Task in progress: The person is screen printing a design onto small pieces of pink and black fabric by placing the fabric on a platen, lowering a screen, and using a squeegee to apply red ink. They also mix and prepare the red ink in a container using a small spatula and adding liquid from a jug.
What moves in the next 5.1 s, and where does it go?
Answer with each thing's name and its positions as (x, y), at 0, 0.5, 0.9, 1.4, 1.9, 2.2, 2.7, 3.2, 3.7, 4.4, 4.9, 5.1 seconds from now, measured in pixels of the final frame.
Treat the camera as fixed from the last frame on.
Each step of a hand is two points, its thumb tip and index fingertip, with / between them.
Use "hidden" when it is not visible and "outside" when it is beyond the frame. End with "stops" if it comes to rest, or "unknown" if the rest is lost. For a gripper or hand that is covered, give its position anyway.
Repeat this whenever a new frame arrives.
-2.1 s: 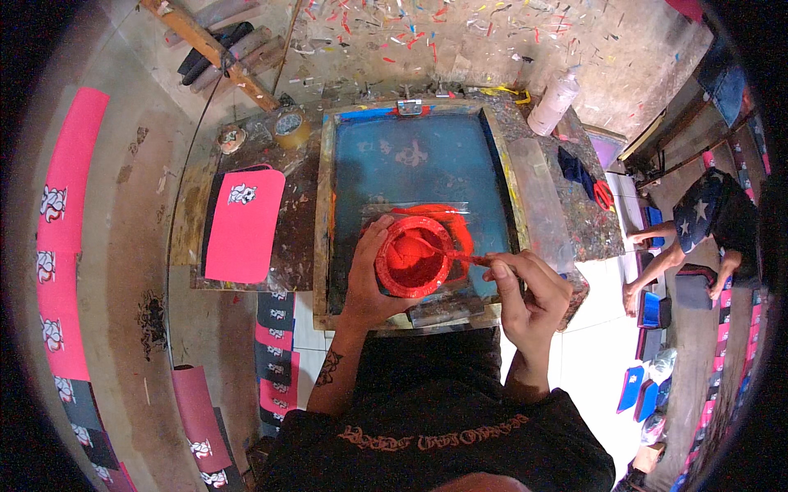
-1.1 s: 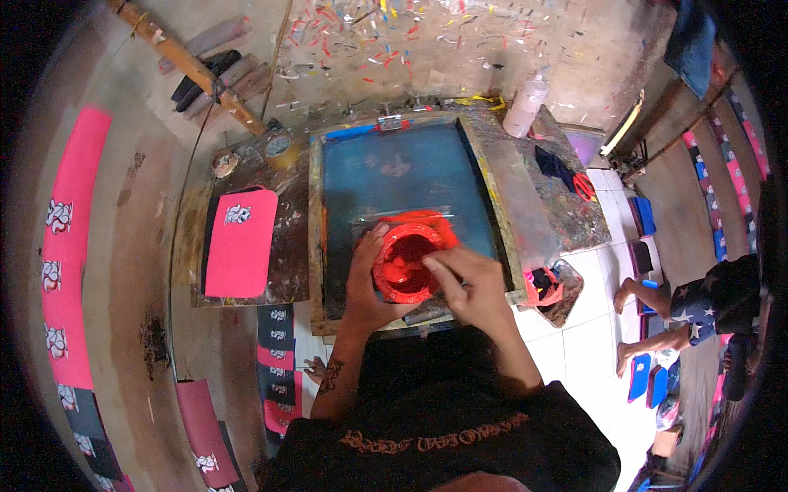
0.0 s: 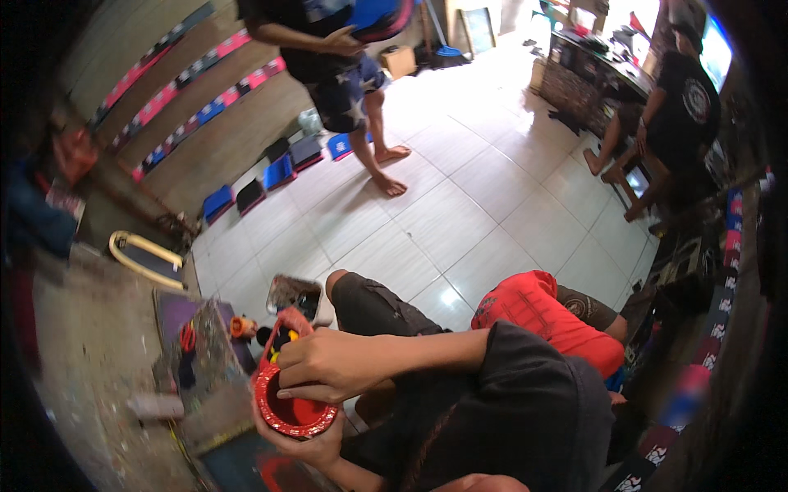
red ink container: (295, 400) (352, 240) (410, 122) (543, 40) (591, 24) (606, 23) (626, 60) (626, 63) (633, 61) stops
left hand: (337, 400)/(253, 396) (368, 253)/(343, 220) (411, 141)/(410, 102) (541, 52)/(549, 32) (589, 32)/(597, 20) (602, 28)/(610, 20) (623, 62)/(627, 56) (623, 66)/(626, 59) (631, 65)/(635, 58) stops
right hand: (292, 398)/(292, 387) (354, 213)/(358, 214) (413, 129)/(416, 131) (546, 33)/(548, 32) (597, 21)/(598, 21) (618, 15)/(621, 18) (644, 65)/(654, 70) (645, 45)/(654, 49) (636, 51)/(637, 65) (633, 56)/(642, 73) stops

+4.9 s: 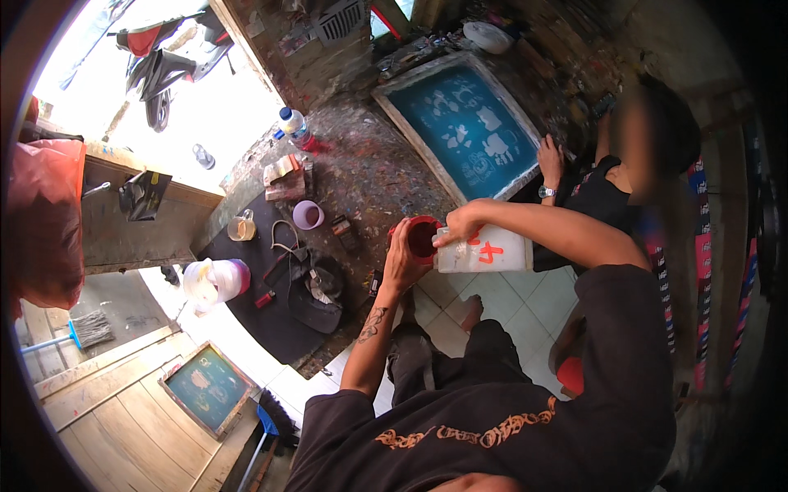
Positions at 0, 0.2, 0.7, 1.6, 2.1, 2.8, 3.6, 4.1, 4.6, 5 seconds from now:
red ink container: (420, 239) (419, 238) (418, 237) (412, 236) (409, 236) (359, 228) (520, 328) (586, 427) (589, 464) (609, 464)
white plastic jug with red marking: (485, 248) (486, 248) (484, 245) (474, 251) (472, 251) (424, 230) (481, 231) hidden hidden hidden
left hand: (435, 258)/(409, 219) (435, 258)/(408, 218) (433, 255)/(412, 218) (428, 257)/(406, 219) (425, 256)/(402, 216) (380, 242)/(335, 213) (513, 347)/(533, 305) (572, 431)/(599, 422) (582, 463)/(596, 463) (604, 464)/(614, 464)
right hand: (431, 250)/(465, 238) (432, 250)/(458, 239) (429, 244)/(452, 232) (420, 253)/(446, 239) (417, 246)/(441, 236) (416, 236)/(421, 205) (533, 330)/(540, 323) (581, 430)/(582, 428) (589, 467)/(590, 466) (611, 465)/(611, 465)

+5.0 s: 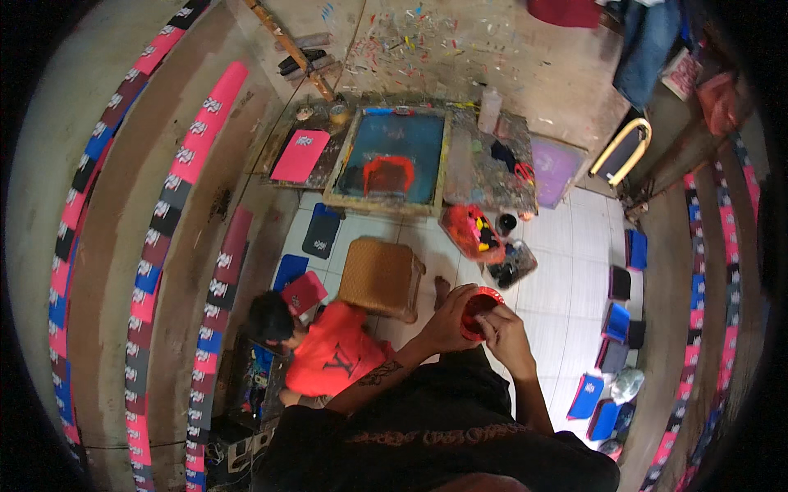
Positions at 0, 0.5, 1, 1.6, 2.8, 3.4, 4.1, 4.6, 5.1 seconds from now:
red ink container: (480, 314) (456, 185) (427, 151) (408, 142) (368, 166) (375, 165) stops
small ink-covered spatula: hidden hidden hidden (407, 141) (368, 160) (375, 163) stops
left hand: (479, 340)/(475, 289) (467, 204)/(451, 161) (438, 167)/(419, 130) (413, 161)/(402, 126) (373, 184)/(360, 152) (380, 185)/(367, 153) stops
right hand: (479, 322)/(478, 317) (459, 183)/(455, 177) (434, 160)/(429, 157) (413, 148)/(409, 140) (372, 166)/(372, 161) (380, 166)/(380, 162) (380, 168)/(381, 165) stops

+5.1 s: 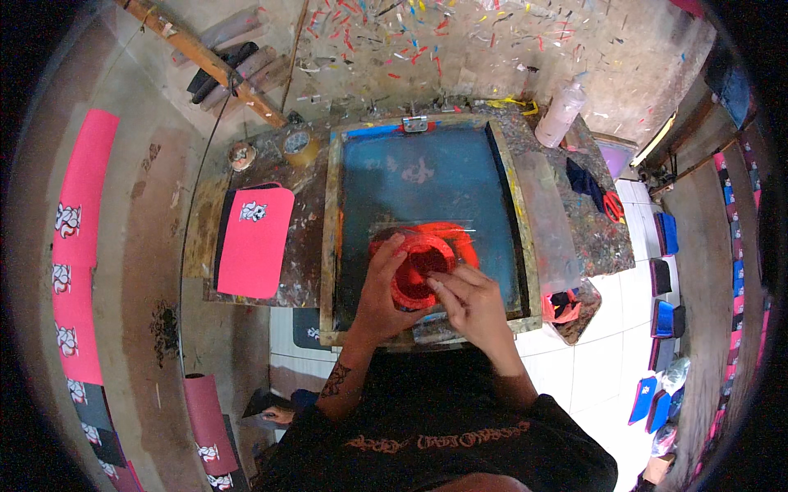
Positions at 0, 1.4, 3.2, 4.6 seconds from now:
right hand: (437, 288)/(432, 277) (444, 276)/(442, 266) stops

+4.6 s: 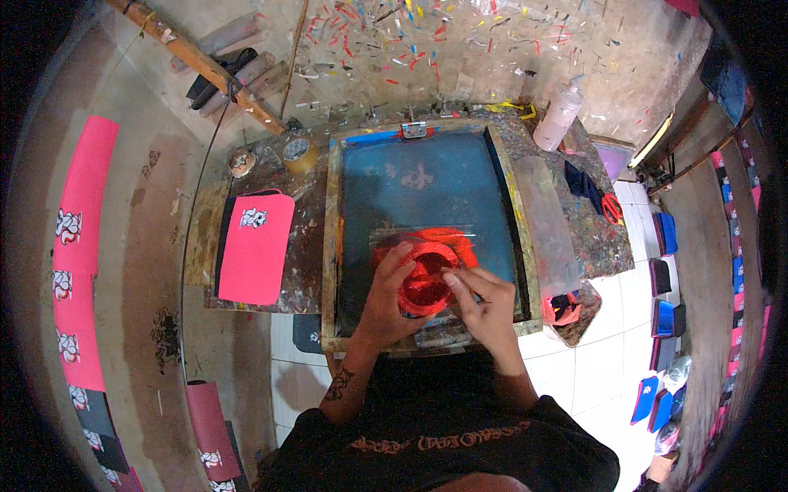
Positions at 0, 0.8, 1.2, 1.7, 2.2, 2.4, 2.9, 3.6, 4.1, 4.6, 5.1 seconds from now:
red ink container: hidden (420, 274) (409, 270) (406, 270) (410, 271) (411, 272) (413, 271) (414, 270) (409, 270) (400, 272) (395, 272)
small ink-covered spatula: (433, 274) (424, 280) (463, 274) (427, 273) (417, 269) (418, 269) (415, 275) (405, 273) (409, 282) (396, 272) (387, 277)
right hand: (445, 281)/(445, 271) (439, 281)/(439, 274) (482, 280)/(484, 266) (446, 281)/(444, 268) (431, 279)/(425, 269) (432, 279)/(426, 268) (431, 276)/(428, 269) (421, 285)/(414, 270) (428, 290)/(421, 278) (416, 283)/(409, 271) (406, 287)/(400, 278)

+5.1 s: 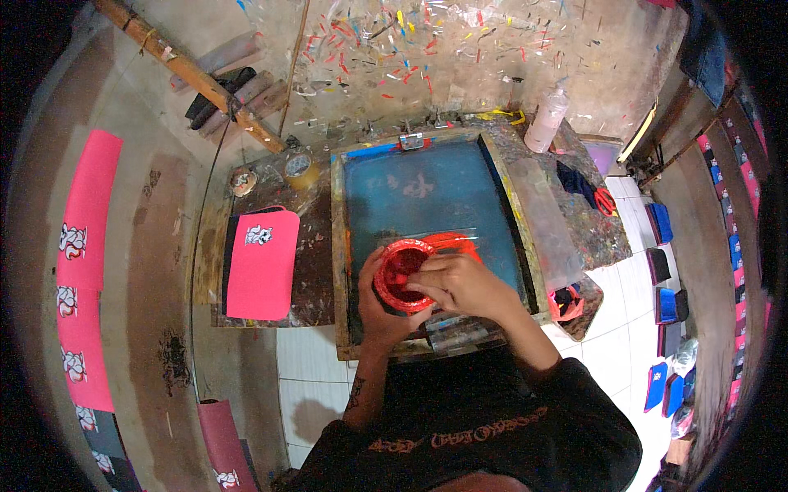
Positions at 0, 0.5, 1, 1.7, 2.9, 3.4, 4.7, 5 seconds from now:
small ink-covered spatula: (401, 280) (407, 282) (415, 273) (422, 266) (420, 263) (413, 269) (423, 274) (419, 269)
left hand: (436, 300)/(381, 258) (437, 301)/(385, 257) (439, 300)/(390, 256) (441, 301)/(397, 254) (445, 304)/(399, 257) stops
right hand: (420, 289)/(414, 280) (421, 288)/(412, 281) (429, 282)/(420, 274) (432, 276)/(426, 268) (432, 273)/(426, 266) (428, 276)/(423, 269) (432, 277)/(427, 272) (429, 272)/(424, 265)

